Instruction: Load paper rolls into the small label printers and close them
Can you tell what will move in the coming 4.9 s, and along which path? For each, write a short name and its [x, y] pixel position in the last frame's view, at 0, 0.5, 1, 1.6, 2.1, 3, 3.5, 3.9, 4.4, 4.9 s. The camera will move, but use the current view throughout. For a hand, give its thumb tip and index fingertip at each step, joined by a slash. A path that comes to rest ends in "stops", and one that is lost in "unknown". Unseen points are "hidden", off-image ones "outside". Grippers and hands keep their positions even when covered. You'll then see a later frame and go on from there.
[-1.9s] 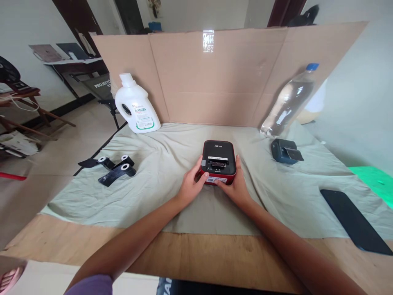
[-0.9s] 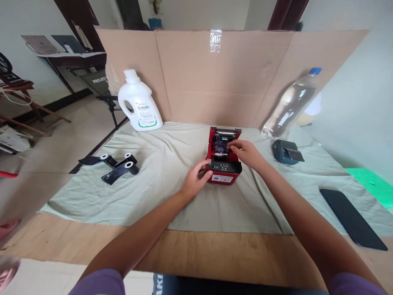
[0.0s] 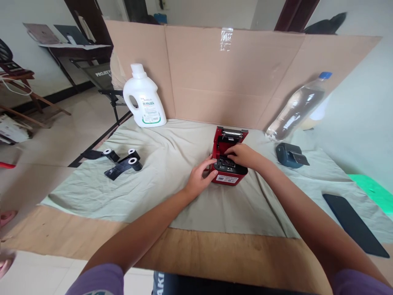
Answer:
red and black label printer: [229, 161] [225, 161] [221, 160] [219, 160] [223, 161] [230, 160] [231, 160] [231, 159] [231, 154] [232, 160]
thin black paper roll: [226, 160] [229, 156] [156, 152] stops
black paper roll with white end: [134, 164] [134, 164] [134, 164] [133, 163] [209, 161] [227, 154] hidden hidden hidden hidden
left hand: [217, 171]/[218, 161] [216, 171]/[218, 160] [216, 170]/[219, 160] [214, 169]/[217, 159] [214, 170]/[218, 159] [229, 172]/[233, 165] [230, 172]/[234, 164] [231, 171]/[234, 169] [242, 171]/[242, 174] [228, 161]/[232, 156]
right hand: [229, 156]/[225, 157] [229, 153]/[224, 150] [157, 150]/[151, 149] [132, 165]/[134, 160] [217, 166]/[215, 158] [236, 155]/[228, 150] [235, 158]/[225, 154] [244, 134]/[241, 132] [244, 154]/[244, 149] [243, 157]/[245, 149]

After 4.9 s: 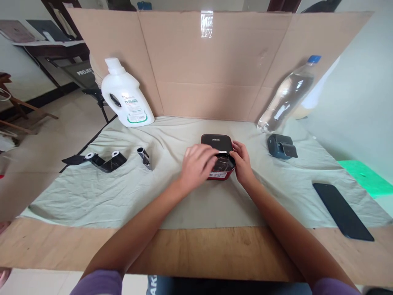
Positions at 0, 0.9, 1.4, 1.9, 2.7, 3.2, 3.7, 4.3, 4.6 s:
red and black label printer: [218, 156] [217, 156] [173, 140] [140, 128] stops
small black label printer: [281, 147] [281, 147] [281, 147] [281, 147] [246, 149] [221, 151] [210, 156] stops
left hand: [213, 158]/[217, 153] [202, 153]/[206, 150] unknown
right hand: [230, 152]/[232, 143] [217, 176]/[225, 151] unknown

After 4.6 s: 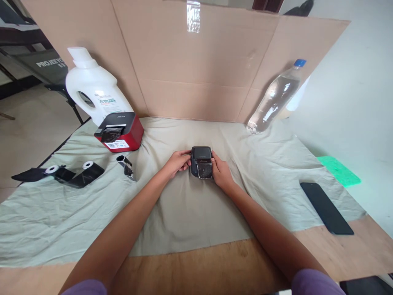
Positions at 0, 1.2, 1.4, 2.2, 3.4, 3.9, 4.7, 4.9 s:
small black label printer: [201, 162] [203, 159] [203, 157] [203, 153] [204, 162] [203, 157] stops
thin black paper roll: [125, 164] [125, 164] [125, 164] [125, 164] [174, 139] [204, 152] [203, 158] [203, 158]
white roll with black paper tail: hidden [203, 156] [206, 157] [136, 146] [137, 154] stops
left hand: [192, 157]/[193, 152] [194, 156]/[196, 152] [195, 156]/[196, 153] [196, 156]/[197, 153] [194, 155]/[196, 154] [194, 157]/[195, 146] [197, 168]/[202, 159] [198, 167]/[202, 159]
right hand: [213, 158]/[210, 151] [205, 151]/[203, 150] [203, 157]/[203, 152] [129, 143]/[137, 142] [174, 143]/[173, 141] [208, 146]/[204, 145] [204, 144]/[209, 132] [202, 149]/[206, 135]

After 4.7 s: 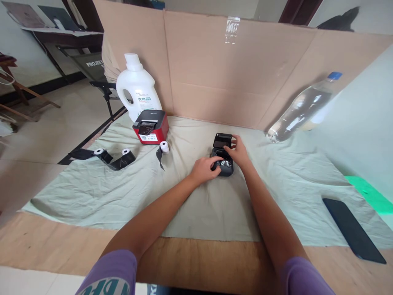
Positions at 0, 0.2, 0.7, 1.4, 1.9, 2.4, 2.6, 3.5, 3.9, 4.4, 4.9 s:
small black label printer: [223, 157] [223, 157] [223, 157] [223, 161] [222, 162] [222, 162] [221, 161] [285, 155] [289, 158] stops
left hand: [217, 167]/[222, 160] [218, 167]/[222, 160] [219, 164]/[222, 159] [220, 162]/[222, 159] [215, 160]/[219, 151] [221, 174]/[216, 147] [222, 178]/[217, 148] unknown
right hand: [225, 146]/[231, 136] [222, 151]/[227, 138] [224, 144]/[227, 139] [227, 155]/[225, 146] [227, 155]/[226, 145] [233, 155]/[228, 149] [233, 156]/[227, 152] [293, 155]/[287, 153] [299, 160]/[305, 154] [188, 133]/[187, 128] [150, 133]/[160, 112]

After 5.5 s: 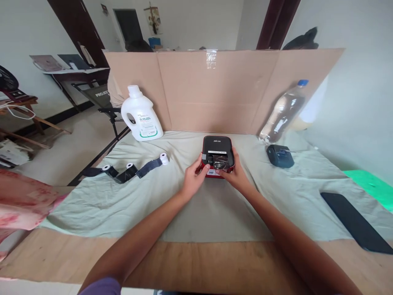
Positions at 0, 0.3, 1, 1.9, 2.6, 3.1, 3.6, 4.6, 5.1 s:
black paper roll with white end: hidden hidden hidden hidden [214, 155] [200, 152] [193, 153] [125, 183] [125, 184]
left hand: [210, 164]/[206, 152] [208, 168]/[204, 157] [206, 171]/[205, 163] [204, 170]/[205, 163] [199, 165]/[202, 161] [196, 156]/[189, 151] [190, 158]/[190, 149] [176, 156]/[190, 165] [179, 161]/[180, 169]
right hand: [216, 171]/[232, 145] [215, 175]/[229, 150] [221, 172]/[228, 152] [215, 160]/[213, 158] [222, 155]/[216, 148] [203, 147]/[205, 142] [197, 146]/[196, 149] [123, 190]/[125, 185] [159, 157]/[164, 159]

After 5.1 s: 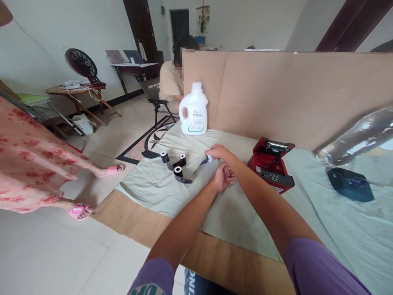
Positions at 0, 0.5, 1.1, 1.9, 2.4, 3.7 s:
white roll with black paper tail: [210, 157] [240, 148] [254, 169] [266, 166] hidden hidden
left hand: [231, 164]/[231, 172] [241, 169]/[237, 173] [246, 153]/[256, 149] [266, 184]/[275, 180] [270, 185]/[279, 183] [273, 186]/[268, 163]
right hand: [207, 154]/[210, 157] [247, 150]/[243, 144] [249, 171]/[242, 164] [269, 165]/[263, 163] [291, 145]/[291, 144] [288, 170]/[284, 159]

